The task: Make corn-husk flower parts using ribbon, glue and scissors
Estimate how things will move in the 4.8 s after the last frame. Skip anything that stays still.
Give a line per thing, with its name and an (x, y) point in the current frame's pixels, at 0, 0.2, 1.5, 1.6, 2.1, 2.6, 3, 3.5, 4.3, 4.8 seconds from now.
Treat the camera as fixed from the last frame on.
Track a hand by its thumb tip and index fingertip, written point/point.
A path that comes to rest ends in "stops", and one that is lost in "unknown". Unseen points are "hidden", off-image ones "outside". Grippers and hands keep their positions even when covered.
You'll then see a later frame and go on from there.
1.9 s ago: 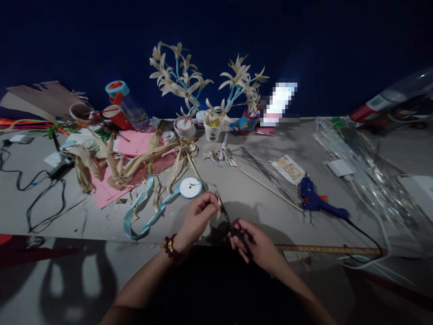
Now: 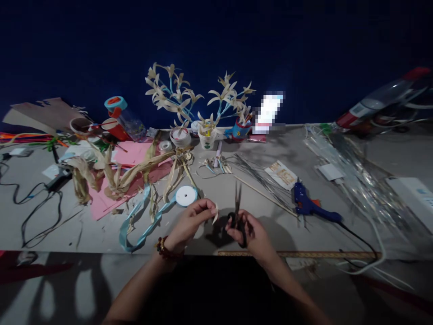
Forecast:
black-handled scissors: (237, 215) (241, 204) (241, 205) (240, 204) (234, 210) (225, 233) stops
small corn-husk strip: (216, 213) (220, 224) (223, 225) (223, 225) (215, 213) (208, 204) (209, 204) (210, 204) (211, 205) (212, 206)
left hand: (217, 209)/(214, 215) (223, 221)/(218, 227) (220, 226)/(219, 226) (219, 226)/(218, 224) (216, 216)/(212, 218) (213, 208)/(209, 209) (215, 208)/(210, 210) (214, 206)/(210, 210) (215, 209)/(211, 210) (216, 210)/(212, 212)
right hand: (226, 230)/(233, 222) (225, 222)/(230, 208) (222, 226)/(230, 211) (221, 226)/(230, 210) (222, 230)/(232, 220) (222, 245)/(225, 240) (218, 242)/(224, 242) (215, 242)/(229, 244) (219, 246)/(231, 246) (218, 244)/(232, 246)

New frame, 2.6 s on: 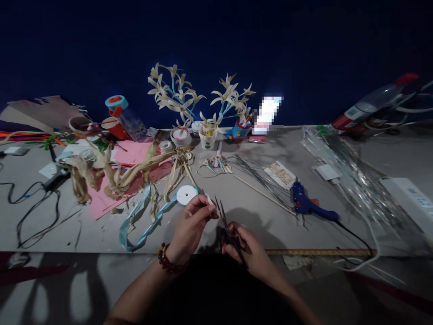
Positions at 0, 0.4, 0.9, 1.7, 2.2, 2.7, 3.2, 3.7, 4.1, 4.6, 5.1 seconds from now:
black-handled scissors: (227, 230) (226, 228) (226, 228) (227, 230) (228, 230) (229, 233) (230, 234) (231, 232) (246, 212) (247, 208) (254, 210)
small corn-husk strip: (210, 202) (212, 202) (212, 202) (213, 203) (214, 204) (218, 212) (218, 213) (217, 214) (223, 217) (227, 223) (225, 219)
left hand: (216, 206)/(211, 207) (217, 206)/(212, 208) (216, 204)/(212, 208) (217, 207)/(213, 208) (218, 208)/(214, 210) (222, 217)/(217, 221) (223, 217)/(216, 221) (221, 219)/(215, 221) (227, 221)/(220, 220) (224, 225)/(224, 225) (223, 220)/(221, 214)
right hand: (224, 242)/(226, 238) (221, 240)/(226, 240) (217, 240)/(230, 242) (221, 244)/(232, 244) (220, 242)/(233, 244) (224, 248)/(235, 246) (222, 247)/(237, 247) (227, 242)/(237, 245) (228, 229)/(234, 220) (227, 222)/(236, 214) (229, 223)/(239, 215)

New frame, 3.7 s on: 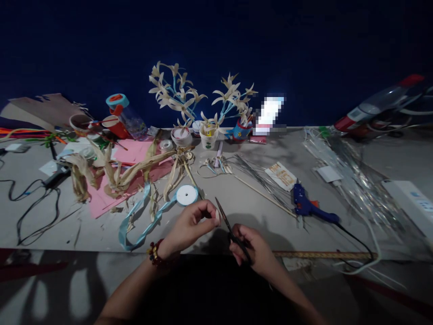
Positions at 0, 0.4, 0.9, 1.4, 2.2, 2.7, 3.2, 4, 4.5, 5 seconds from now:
black-handled scissors: (231, 233) (247, 214) (250, 210) (257, 213) (238, 232) (238, 236) (239, 237) (243, 240) (243, 239) (245, 216)
small corn-husk strip: (217, 215) (223, 218) (227, 224) (225, 220) (215, 211) (216, 212) (216, 212) (221, 218) stops
left hand: (221, 220)/(215, 222) (227, 223)/(220, 221) (224, 226)/(224, 226) (223, 221)/(221, 215) (221, 214)/(218, 215) (223, 215)/(217, 215) (224, 215)/(217, 216) (228, 220)/(217, 222) (228, 219)/(220, 223) (225, 217)/(218, 218)
right hand: (227, 243)/(237, 246) (228, 230)/(235, 221) (228, 223)/(236, 215) (229, 224)/(239, 216) (232, 250)/(241, 239) (232, 254)/(244, 246) (230, 253)/(246, 247) (234, 254)/(251, 247) (234, 252)/(253, 245) (245, 226)/(254, 227)

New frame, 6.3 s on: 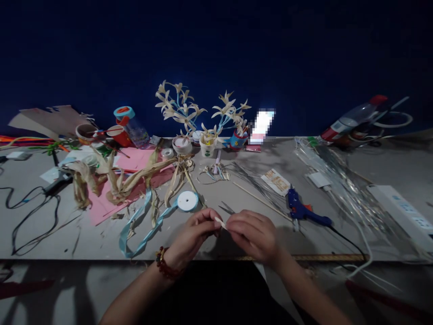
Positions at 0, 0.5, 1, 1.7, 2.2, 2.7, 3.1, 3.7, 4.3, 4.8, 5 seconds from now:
small corn-husk strip: (221, 223) (225, 221) (231, 217) (231, 218) (233, 217) (233, 218) (230, 218) (228, 219) (229, 219) (227, 219) (255, 218)
left hand: (222, 223)/(220, 224) (221, 220)/(220, 228) (209, 216)/(213, 221) (228, 222)/(230, 226) (229, 221)/(231, 222) (228, 220)/(232, 224) (227, 223)/(230, 227) (224, 220)/(226, 228) (223, 221)/(226, 229) (222, 221)/(224, 230) (217, 219)/(220, 228)
right hand: (232, 231)/(226, 233) (226, 221)/(227, 224) (238, 218)/(237, 225) (236, 219)/(235, 224) (240, 218)/(239, 222) (239, 218)/(239, 222) (236, 218)/(233, 224) (232, 221)/(230, 224) (235, 219)/(233, 225) (229, 218)/(230, 226) (246, 211)/(244, 215)

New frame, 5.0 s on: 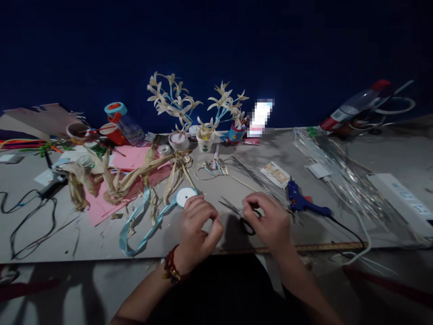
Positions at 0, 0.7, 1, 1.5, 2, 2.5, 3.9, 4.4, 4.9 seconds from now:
small corn-husk strip: (256, 212) (238, 214) (227, 226) (228, 216) (225, 216) (224, 213) (227, 209) (233, 209) (225, 210)
left hand: (217, 215)/(221, 225) (222, 214)/(221, 225) (225, 224)/(221, 233) (226, 216)/(223, 221) (222, 213)/(223, 219) (222, 215)/(227, 218) (210, 210)/(214, 214) (212, 209)/(216, 213) (222, 211)/(219, 217)
right hand: (247, 205)/(245, 210) (244, 212)/(237, 205) (231, 227)/(232, 229) (230, 210)/(231, 215) (234, 216)/(228, 217) (231, 216)/(227, 218) (233, 210)/(231, 215) (238, 211)/(233, 213) (234, 208)/(230, 198)

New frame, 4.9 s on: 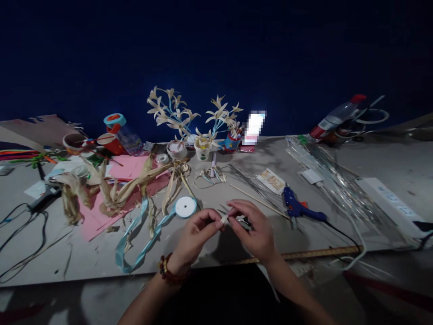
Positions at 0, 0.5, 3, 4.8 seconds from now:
small corn-husk strip: (225, 219) (233, 189) hidden hidden
left hand: (222, 221)/(219, 226) (216, 210)/(220, 210) unknown
right hand: (233, 217)/(229, 207) (230, 190)/(231, 193) unknown

